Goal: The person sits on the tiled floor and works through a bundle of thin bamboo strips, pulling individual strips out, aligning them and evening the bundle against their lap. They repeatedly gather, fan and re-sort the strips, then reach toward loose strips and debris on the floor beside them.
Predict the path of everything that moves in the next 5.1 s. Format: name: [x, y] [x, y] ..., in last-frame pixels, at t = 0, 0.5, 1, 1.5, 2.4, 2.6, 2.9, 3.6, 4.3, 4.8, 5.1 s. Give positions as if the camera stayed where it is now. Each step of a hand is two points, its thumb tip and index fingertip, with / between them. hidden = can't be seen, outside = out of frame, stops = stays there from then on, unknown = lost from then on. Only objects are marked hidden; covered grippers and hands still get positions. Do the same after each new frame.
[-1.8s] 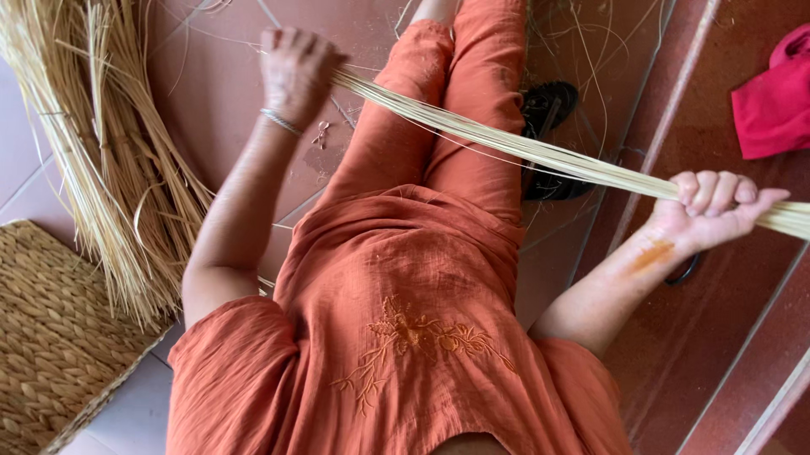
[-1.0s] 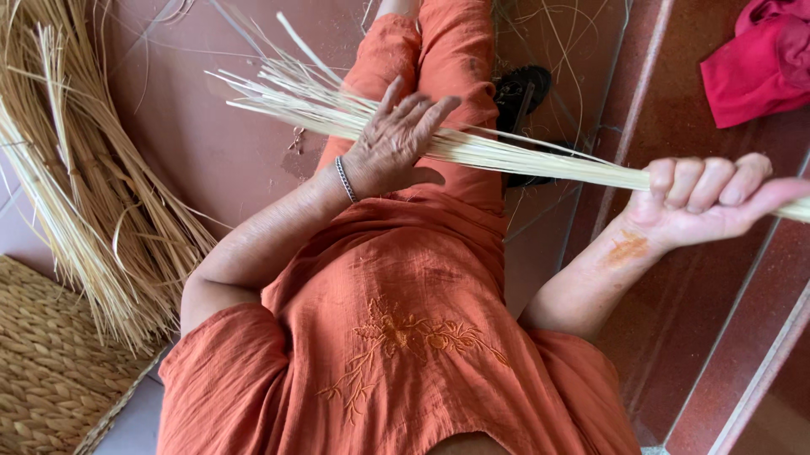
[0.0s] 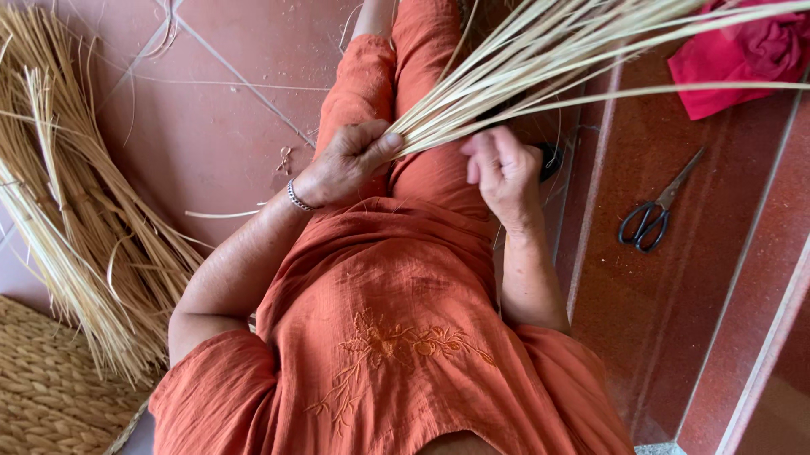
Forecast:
bundle of thin pale bamboo strips: [487, 86] [487, 87] [499, 105] [486, 102] [461, 87] [438, 67] [457, 92] [461, 97] [445, 90] [477, 114] [479, 113]
left hand: [397, 140]/[401, 158] [382, 149]/[380, 163] [381, 169]/[363, 174] [366, 165]/[364, 158] [343, 161]/[336, 161] [331, 156]/[330, 152] [329, 164]/[328, 159] [331, 169]/[325, 169] [330, 168]/[325, 168] [333, 175]/[327, 175] [334, 175]/[327, 176]
right hand: [487, 134]/[476, 142] [559, 134]/[548, 99] [576, 110]/[564, 63] [537, 118]/[558, 87] [513, 164]/[511, 121] [513, 214]/[502, 191] [656, 146]/[665, 125] [597, 126]/[584, 131] [704, 129]/[720, 128] [734, 106]/[754, 79] [732, 92]/[756, 64]

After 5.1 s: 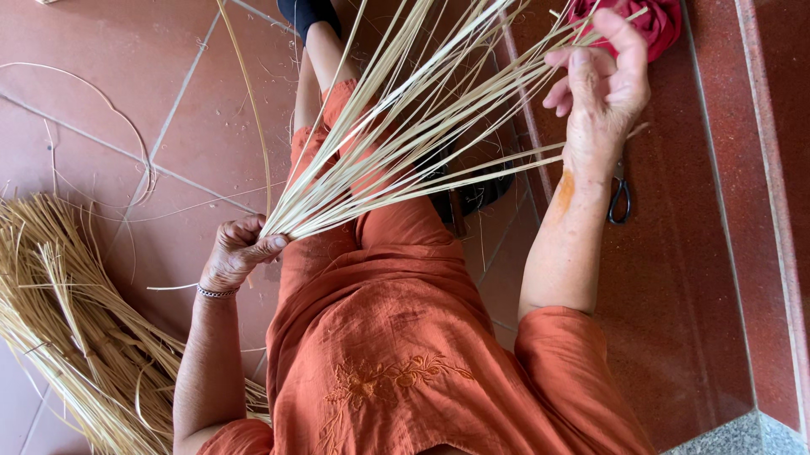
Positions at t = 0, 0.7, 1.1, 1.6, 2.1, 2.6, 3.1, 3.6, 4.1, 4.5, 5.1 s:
bundle of thin pale bamboo strips: [386, 139] [374, 128] [349, 133] [365, 140] [349, 133] [353, 134] [335, 130] [325, 120] [329, 119] [334, 114] [330, 125]
left hand: [288, 236]/[283, 239] [289, 230]/[286, 231] [282, 227]/[282, 228] [291, 230]/[289, 232] [284, 225]/[285, 226] [308, 225]/[295, 217] [280, 192]/[291, 209] [289, 198]/[293, 200] [282, 193]/[296, 199] [285, 201]/[295, 202] [286, 216]/[290, 216]
right hand: [584, 47]/[592, 19] [590, 47]/[588, 46] [592, 70]/[581, 80] [488, 116]/[489, 121] [585, 126]/[585, 132] [423, 165]/[412, 115] [420, 124]/[414, 110] [428, 127]/[416, 113] [428, 137]/[416, 126] [433, 147]/[421, 130] [451, 164]/[443, 165]

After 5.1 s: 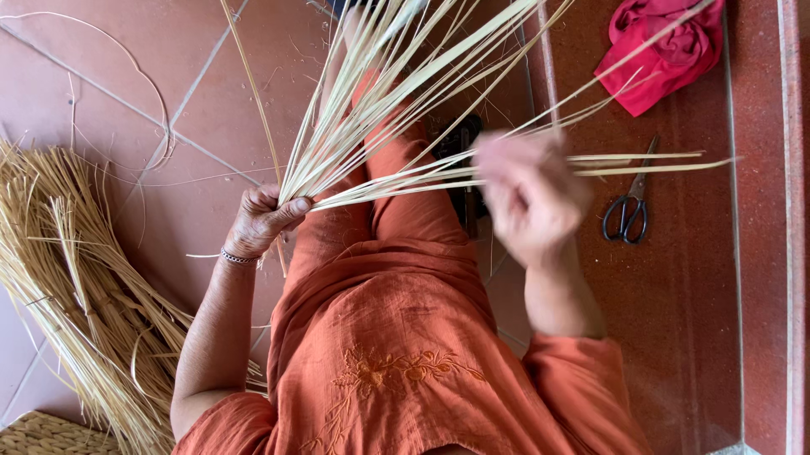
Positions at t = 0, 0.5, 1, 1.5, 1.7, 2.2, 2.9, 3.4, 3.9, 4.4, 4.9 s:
bundle of thin pale bamboo strips: [367, 114] [381, 120] [382, 123] [383, 120] [383, 119] [387, 118] [373, 111] [410, 127] [409, 144] [415, 139] [417, 146]
left hand: [308, 201]/[311, 201] [311, 208]/[316, 204] [312, 209]/[318, 206] [314, 208]/[321, 202] [316, 206]/[322, 201] [328, 204]/[331, 198] [326, 194]/[327, 191] [345, 203]/[344, 197] [351, 208]/[347, 203] [355, 208]/[354, 205] [360, 208]/[349, 212]
right hand: [491, 167]/[481, 167] [513, 78]/[525, 78] [518, 77]/[524, 64] [512, 70]/[516, 69] [512, 70]/[514, 69] [419, 140]/[420, 146] [406, 213]/[403, 196] [409, 147]/[404, 129] [408, 99]/[419, 116] [434, 104]/[436, 98] [418, 106]/[427, 113]

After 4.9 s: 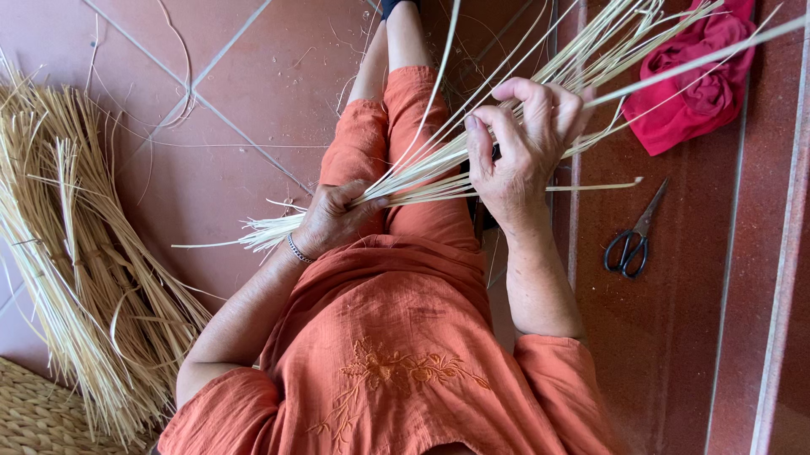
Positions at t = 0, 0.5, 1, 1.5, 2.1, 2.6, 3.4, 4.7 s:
bundle of thin pale bamboo strips: [456, 152] [450, 115] [447, 126] [454, 120] [454, 129] [474, 158] [450, 153] [371, 120]
left hand: [383, 204]/[371, 206] [375, 190]/[378, 183] [367, 185]/[371, 202] [352, 177]/[360, 201] [352, 181]/[362, 192] [353, 202]/[360, 193] [353, 214]/[347, 184] [364, 134]/[383, 141]
right hand: [469, 113]/[475, 121] [591, 165]/[574, 179] [463, 174]/[458, 112] [483, 129]/[485, 92] [479, 136]/[482, 102] [558, 157]/[486, 90] [523, 99]/[494, 88] [526, 122]/[505, 129]

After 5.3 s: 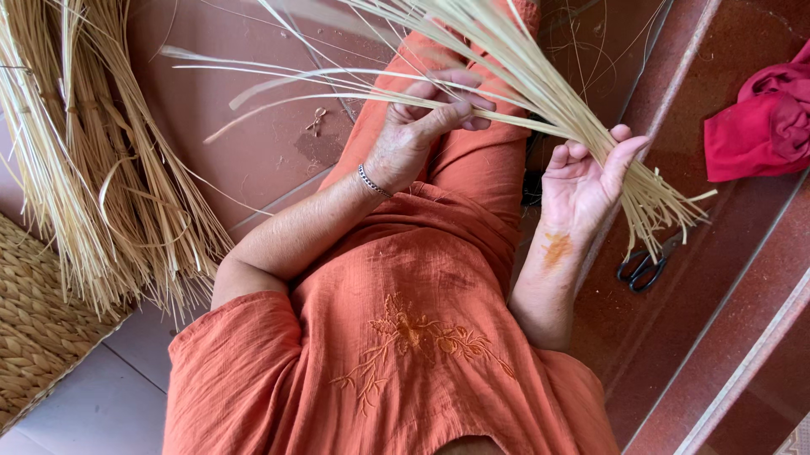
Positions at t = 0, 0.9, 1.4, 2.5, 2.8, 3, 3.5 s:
bundle of thin pale bamboo strips: [506, 63] [502, 67] [481, 118] [475, 104] [530, 117] [553, 117] [535, 170]
left hand: [460, 106]/[473, 80] [397, 65]/[399, 56] [432, 85]/[435, 66] [413, 88]/[415, 64] [435, 135]/[442, 110] [439, 155]/[450, 143] [475, 158]/[519, 113]
right hand: [640, 146]/[618, 133] [663, 172]/[640, 156] [623, 187]/[612, 169] [636, 174]/[617, 160] [629, 152]/[610, 140] [633, 140]/[616, 129] [613, 174]/[591, 168]

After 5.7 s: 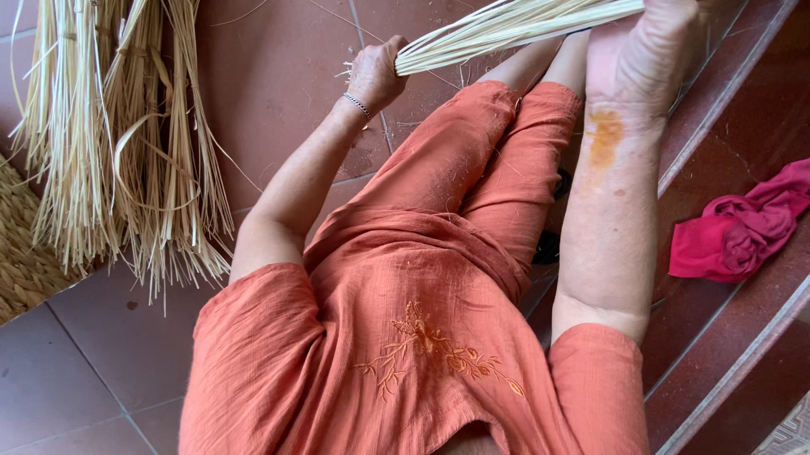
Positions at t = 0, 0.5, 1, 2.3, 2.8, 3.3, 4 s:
bundle of thin pale bamboo strips: [557, 15] [620, 79] [664, 213] [635, 219] [603, 235] [595, 219] [591, 228]
left hand: [429, 38]/[423, 32] [446, 95]/[440, 80] [523, 176]/[523, 173] [520, 203]/[516, 198] [501, 142]/[506, 120] [439, 119]/[465, 134] [462, 183]/[464, 178]

